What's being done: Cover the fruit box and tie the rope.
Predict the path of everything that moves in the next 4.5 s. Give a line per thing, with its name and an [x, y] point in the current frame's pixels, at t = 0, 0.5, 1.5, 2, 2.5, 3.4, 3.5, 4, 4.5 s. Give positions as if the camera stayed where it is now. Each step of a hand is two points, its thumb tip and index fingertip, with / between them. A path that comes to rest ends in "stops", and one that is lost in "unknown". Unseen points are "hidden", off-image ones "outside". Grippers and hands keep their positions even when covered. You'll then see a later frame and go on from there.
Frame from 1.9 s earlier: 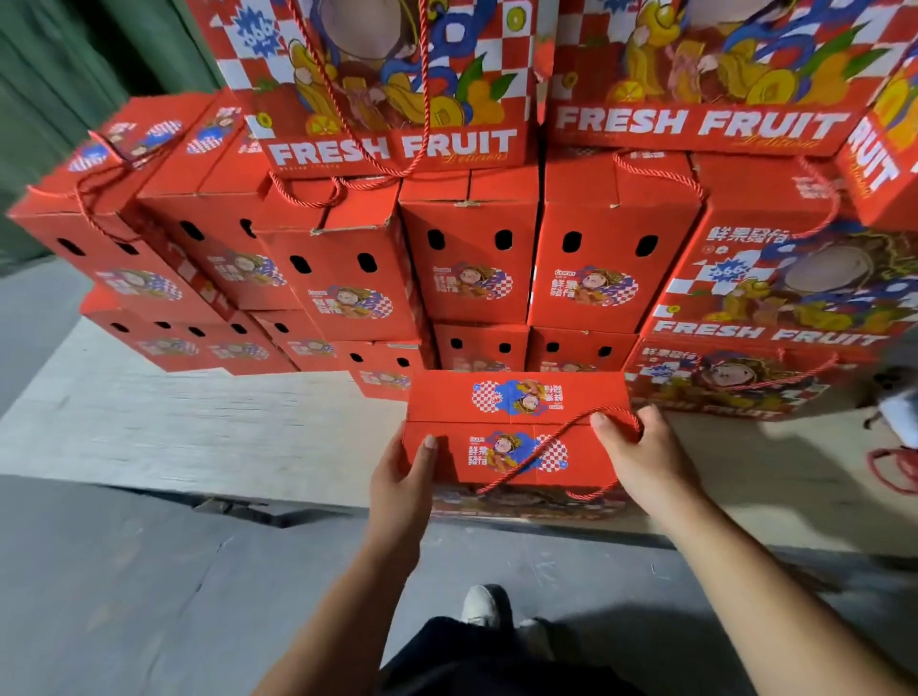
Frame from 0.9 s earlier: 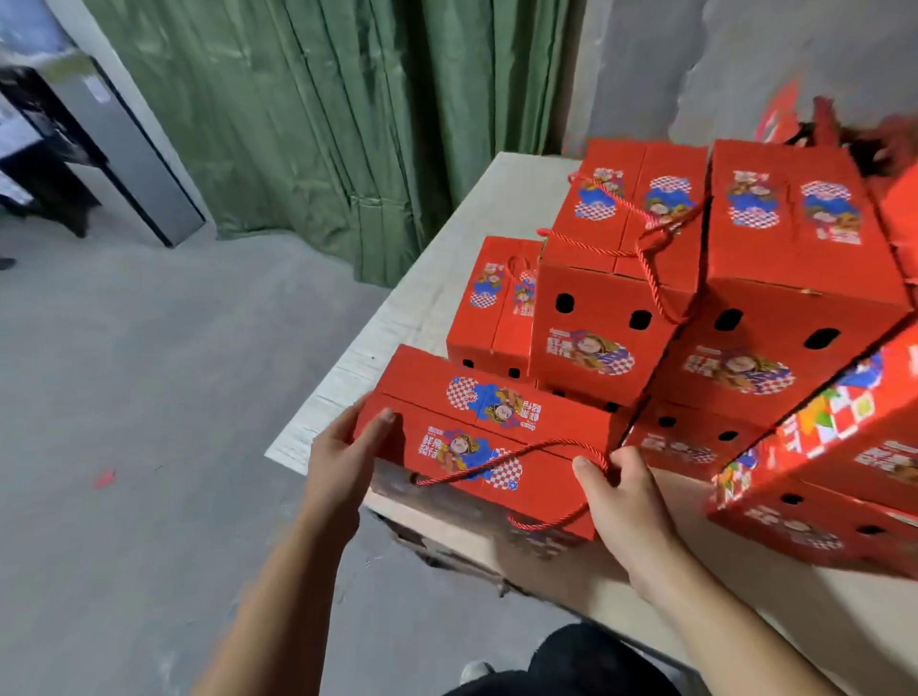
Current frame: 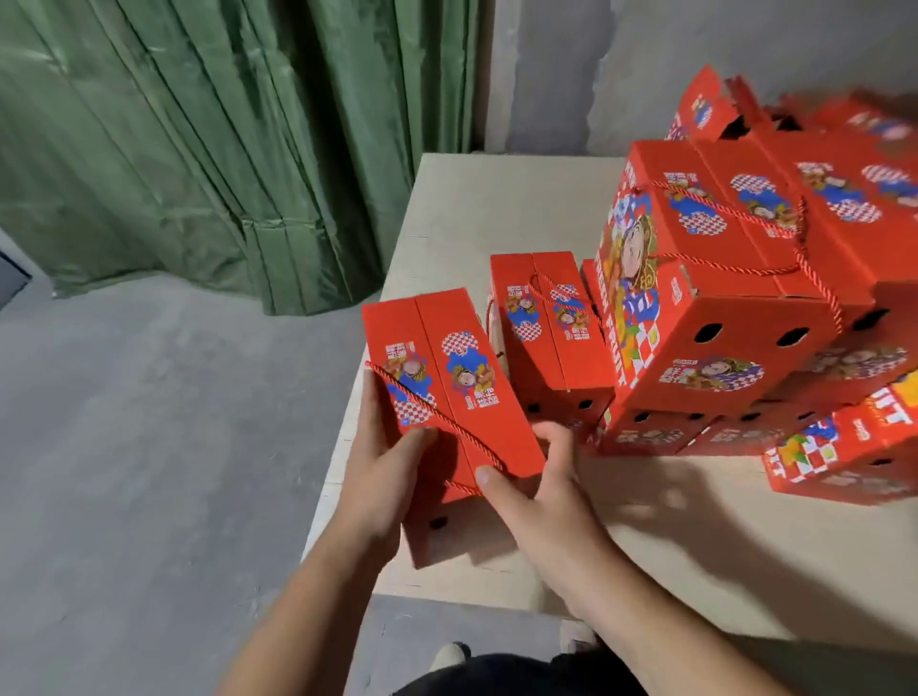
red fruit gift box with rope handles: [448, 416] [570, 253] hidden hidden hidden hidden hidden hidden hidden
left hand: [435, 431]/[410, 360] [566, 254]/[552, 226] outside outside outside outside outside outside outside
right hand: [481, 468]/[519, 433] [595, 294]/[667, 244] outside outside outside outside outside outside outside

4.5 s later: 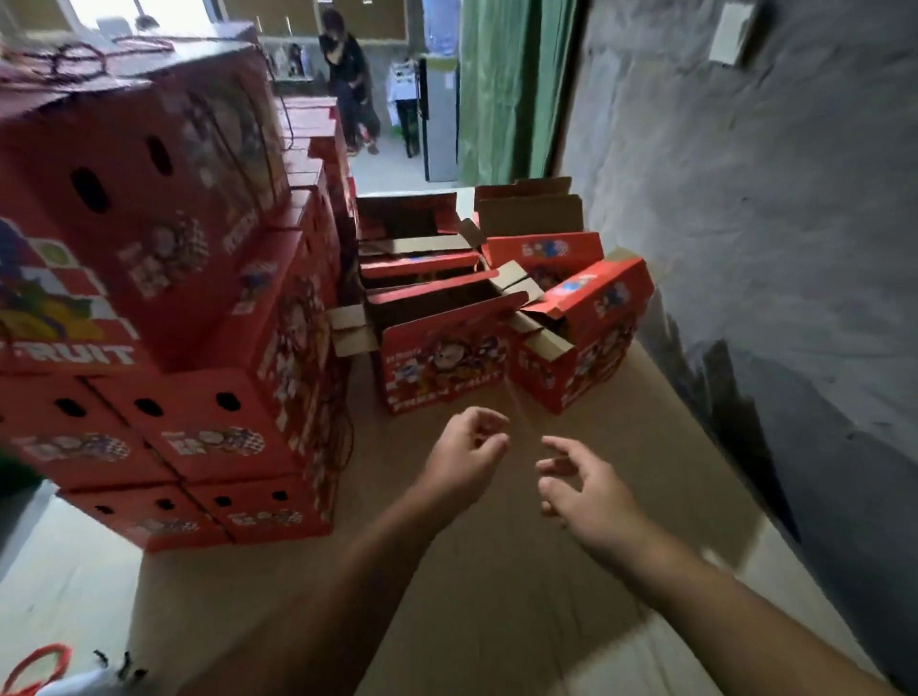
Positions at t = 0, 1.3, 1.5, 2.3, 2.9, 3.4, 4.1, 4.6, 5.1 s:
red fruit gift box with rope handles: [442, 344] [560, 620] [523, 687] outside outside outside [101, 347] [116, 324] [109, 312]
left hand: [502, 437]/[506, 428] [536, 654]/[467, 635] outside outside outside outside [59, 330]/[65, 335] [130, 245]/[143, 252] [152, 282]/[179, 289]
right hand: [541, 482]/[537, 443] outside outside outside outside outside [71, 343]/[79, 380] [124, 363]/[128, 371] [56, 312]/[99, 309]

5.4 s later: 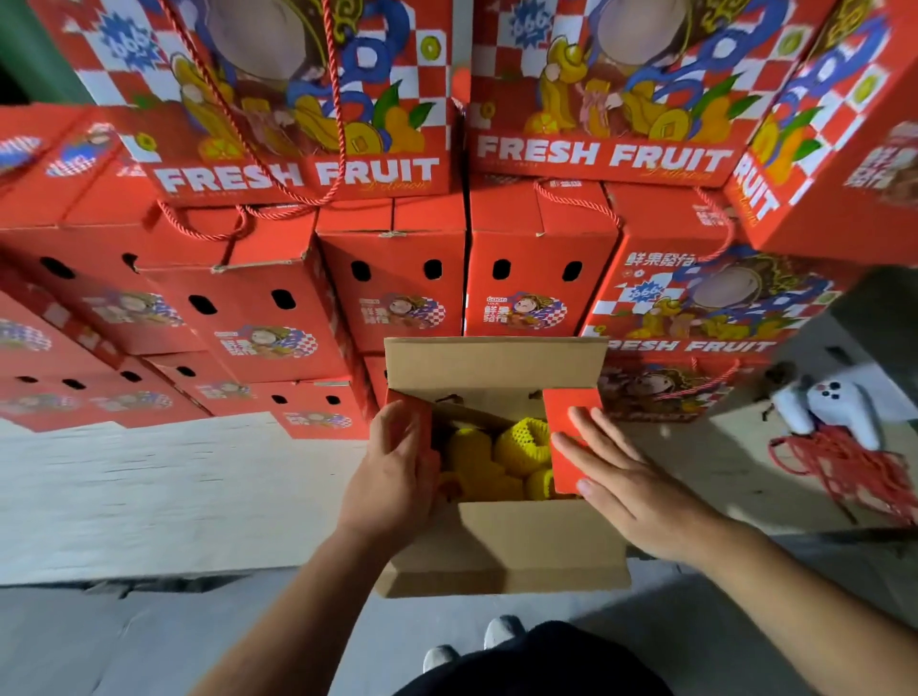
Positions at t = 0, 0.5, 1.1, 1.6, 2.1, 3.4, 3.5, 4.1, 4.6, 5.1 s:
red fruit gift box with rope handles: [499, 466] [496, 457] [495, 458] [500, 456] [511, 466] [491, 450] [491, 456] [491, 456] [487, 455] [475, 461]
left hand: [428, 451]/[430, 406] [374, 412]/[412, 413] [481, 520]/[453, 437] [474, 522]/[446, 439] [463, 429]/[404, 403] [428, 431]/[401, 383] [371, 422]/[344, 402] [365, 423]/[382, 406] [406, 402]/[412, 411] [466, 403]/[455, 398]
right hand: [579, 480]/[554, 433] [573, 472]/[557, 416] [535, 514]/[545, 426] [533, 492]/[544, 400] [577, 383]/[584, 398] [554, 447]/[568, 386] [594, 424]/[623, 391] [605, 420]/[628, 422] [577, 405]/[557, 423] [517, 471]/[508, 495]

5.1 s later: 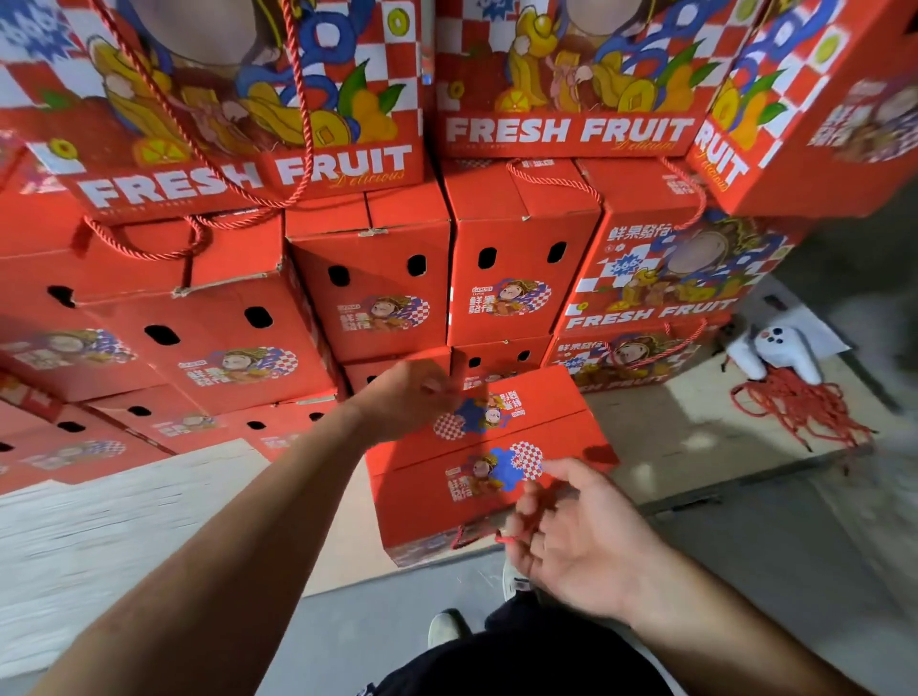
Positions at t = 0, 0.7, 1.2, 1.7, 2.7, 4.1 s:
red fruit gift box with rope handles: [488, 459] [512, 424] [529, 413] [557, 437] [592, 428] [592, 428]
left hand: [462, 401]/[450, 397] [428, 347]/[425, 328] [427, 400]/[437, 368] [508, 465]/[484, 420] outside [789, 118]/[776, 114]
right hand: [535, 462]/[531, 488] [642, 212]/[597, 218] [669, 212]/[610, 210] [628, 424]/[647, 424] outside [783, 129]/[756, 121]

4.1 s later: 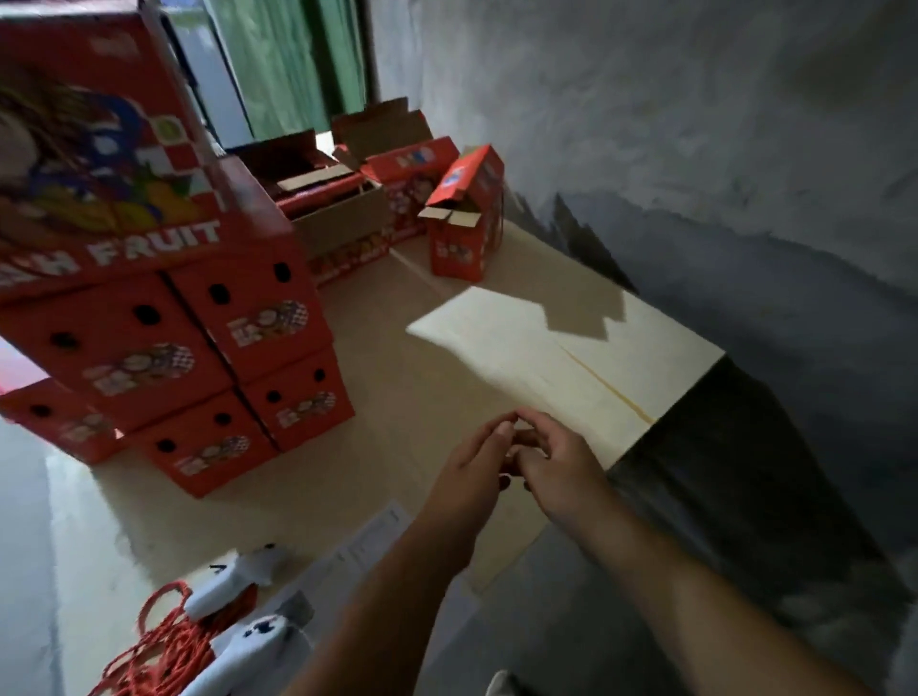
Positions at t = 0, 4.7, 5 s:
red fruit gift box with rope handles: [466, 215] hidden outside

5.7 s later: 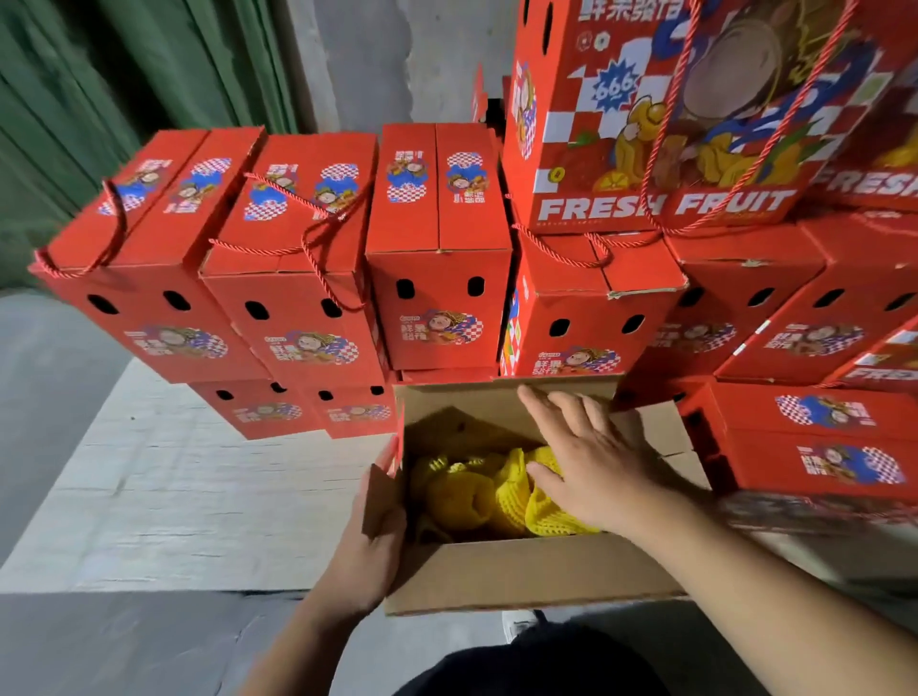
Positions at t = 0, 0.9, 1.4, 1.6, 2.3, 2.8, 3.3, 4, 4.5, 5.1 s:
red fruit gift box with rope handles: [524, 495] [513, 507] [518, 510] [517, 504] [505, 500] [498, 497] [506, 499] [498, 499] [507, 494] [506, 509]
left hand: [409, 503]/[409, 454] [426, 481]/[420, 433] [424, 470]/[424, 448] [435, 498]/[433, 455] [426, 499]/[473, 433] [498, 559]/[453, 473] [497, 555]/[467, 451] [418, 454]/[422, 444] [414, 457]/[426, 449] [509, 434]/[491, 439]
right hand: [527, 461]/[531, 381] [611, 469]/[615, 422] [677, 602]/[637, 505] [620, 523]/[631, 478] [571, 561]/[578, 470] [544, 563]/[557, 425] [527, 523]/[527, 444] [506, 466]/[551, 412] [437, 501]/[488, 431] [571, 501]/[567, 535]

